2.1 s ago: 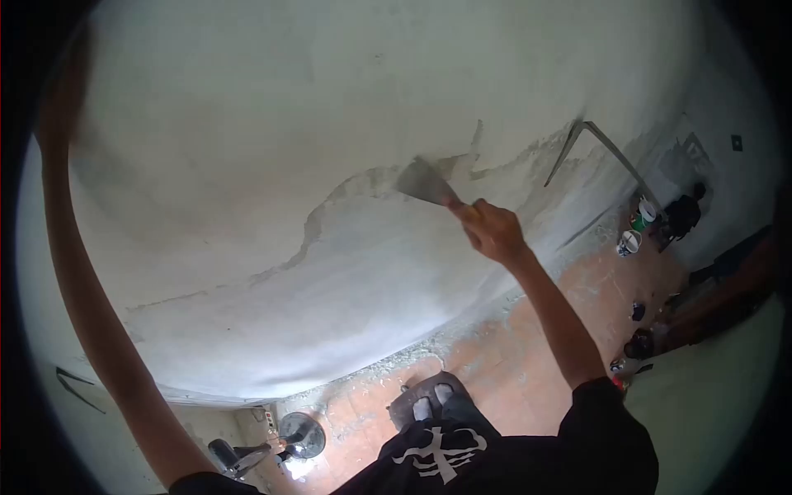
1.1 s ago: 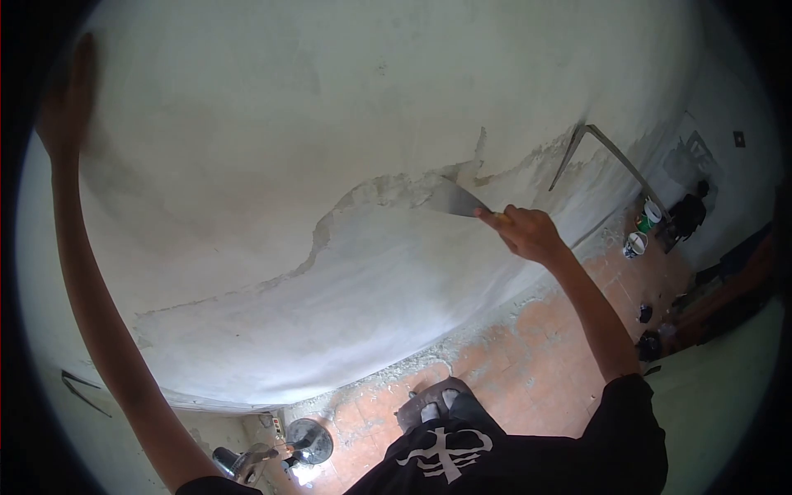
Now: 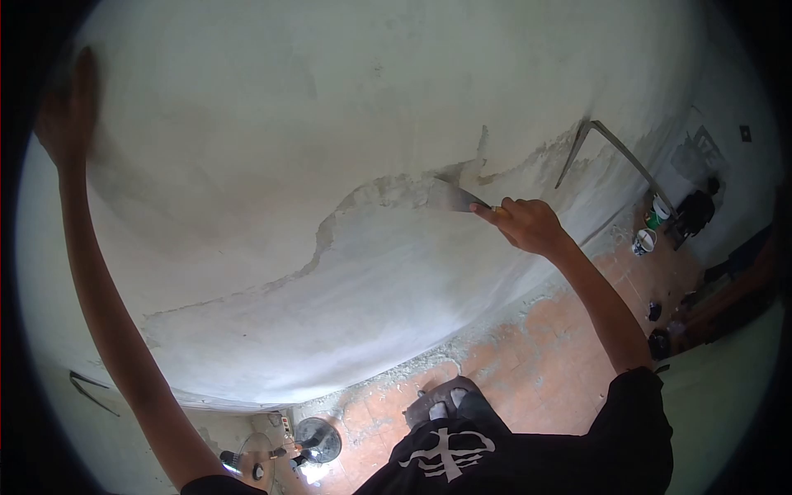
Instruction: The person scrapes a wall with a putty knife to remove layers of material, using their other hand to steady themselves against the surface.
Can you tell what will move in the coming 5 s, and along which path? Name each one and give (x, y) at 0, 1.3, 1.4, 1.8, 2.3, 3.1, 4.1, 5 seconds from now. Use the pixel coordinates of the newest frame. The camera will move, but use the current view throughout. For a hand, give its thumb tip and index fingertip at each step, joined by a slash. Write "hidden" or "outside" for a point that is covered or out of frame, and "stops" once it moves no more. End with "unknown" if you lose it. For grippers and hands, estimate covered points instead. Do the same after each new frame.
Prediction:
metal putty knife with yellow handle: (468, 203) (437, 205) (428, 206) (447, 208) (422, 224) (434, 191) (428, 216) (439, 193)
right hand: (492, 218)/(468, 203) (470, 221)/(448, 208) (463, 221)/(441, 207) (468, 236)/(455, 214) (422, 256)/(429, 227) (425, 240)/(436, 209) (421, 253)/(432, 223) (428, 234)/(442, 202)

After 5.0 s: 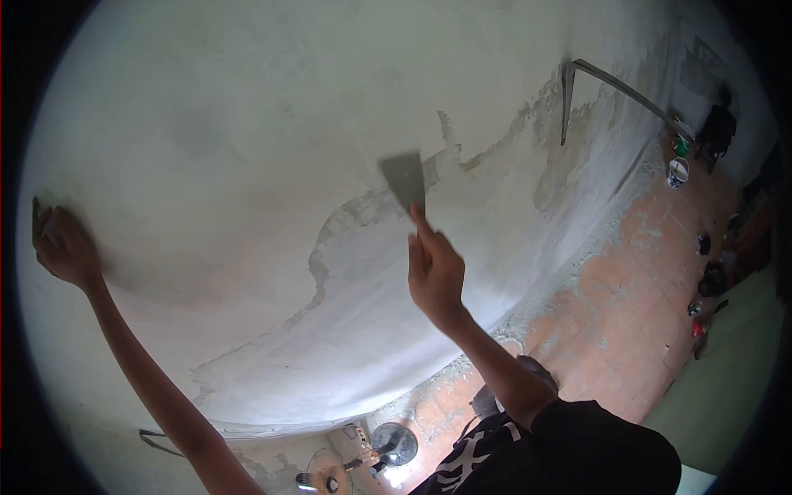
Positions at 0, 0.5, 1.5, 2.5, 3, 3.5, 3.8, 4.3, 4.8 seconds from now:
metal putty knife with yellow handle: (412, 198) (526, 260) (499, 280) (478, 207) (479, 219) (466, 210) (468, 212) (517, 247) (495, 210)
left hand: (54, 208)/(47, 209) (53, 212)/(46, 211) (495, 308)/(501, 302) (482, 241)/(473, 226) (479, 254)/(470, 239) (471, 242)/(461, 222) (472, 241)/(461, 220) (516, 294)/(504, 268) (259, 256)/(237, 233)
right hand: (414, 243)/(417, 207) (526, 280)/(531, 254) (517, 306)/(516, 281) (477, 217)/(480, 181) (496, 235)/(493, 201) (563, 331)/(575, 308) (573, 334)/(588, 311) (516, 273)/(508, 268) (486, 249)/(508, 221)

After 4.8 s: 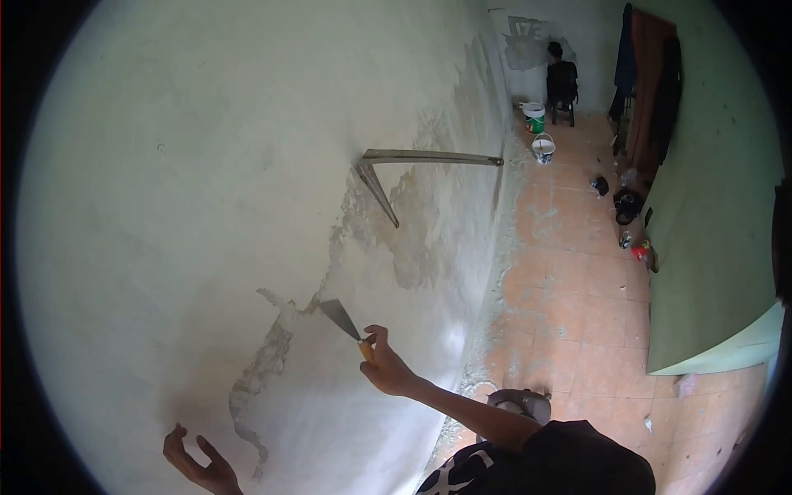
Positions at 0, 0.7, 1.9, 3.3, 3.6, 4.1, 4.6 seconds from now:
metal putty knife with yellow handle: (350, 329) (329, 354) (325, 331) (328, 333) (331, 328) stops
left hand: (201, 438)/(180, 428) (215, 428)/(180, 430) stops
right hand: (360, 363)/(366, 331) (343, 375)/(334, 357) (336, 360)/(329, 339) (341, 357)/(334, 337) stops

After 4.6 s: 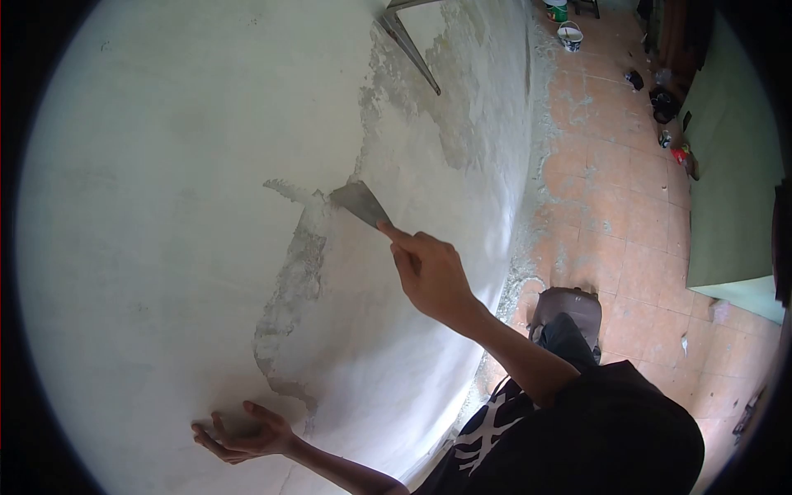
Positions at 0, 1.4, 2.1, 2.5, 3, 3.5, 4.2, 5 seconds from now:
metal putty knife with yellow handle: (371, 214) (356, 232) (364, 204) (369, 241) (365, 225) (369, 213) (370, 223) (372, 220)
right hand: (397, 252)/(383, 227) (380, 266)/(366, 239) (389, 251)/(375, 226) (394, 269)/(381, 243) (392, 254)/(379, 228) (392, 248)/(380, 223) (396, 255)/(381, 230) (398, 252)/(385, 226)

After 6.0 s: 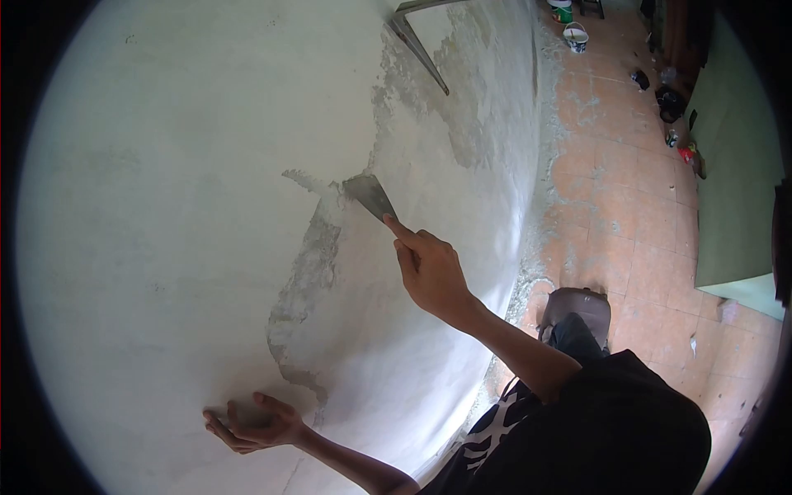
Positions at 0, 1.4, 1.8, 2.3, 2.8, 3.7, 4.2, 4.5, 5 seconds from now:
metal putty knife with yellow handle: (379, 205) (368, 215) (363, 208) (361, 205) (351, 202) (346, 204) stops
right hand: (402, 243)/(391, 217) (392, 249)/(380, 220) (386, 249)/(374, 220) (384, 242)/(371, 216) (376, 243)/(364, 213) (375, 233)/(359, 205) (375, 238)/(361, 210) (372, 236)/(357, 207) (377, 244)/(361, 215)

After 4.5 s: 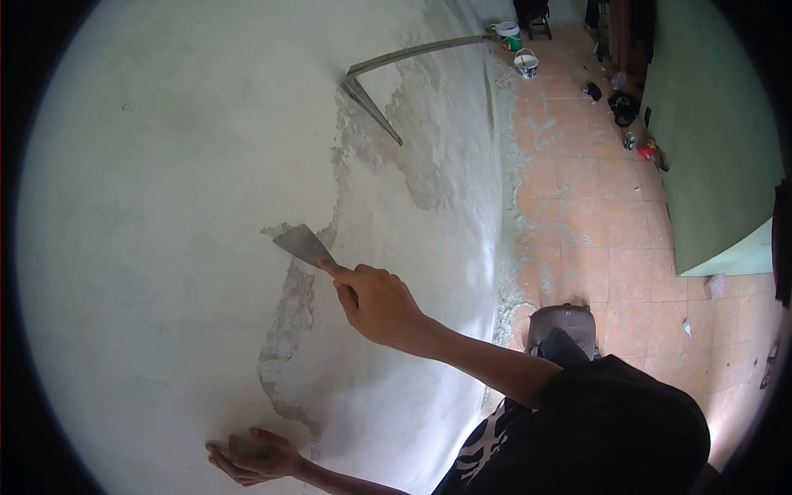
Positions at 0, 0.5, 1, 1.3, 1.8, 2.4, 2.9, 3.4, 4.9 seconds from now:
metal putty knife with yellow handle: (314, 252) (317, 257) (325, 266) (321, 258) (318, 255) (321, 250) (307, 250) (311, 255) (353, 256)
right hand: (339, 279)/(325, 255) (344, 285)/(329, 262) (353, 295)/(337, 271) (348, 287)/(332, 265) (348, 284)/(330, 262) (346, 281)/(331, 256) (336, 287)/(320, 260) (340, 290)/(325, 263) (377, 280)/(362, 260)

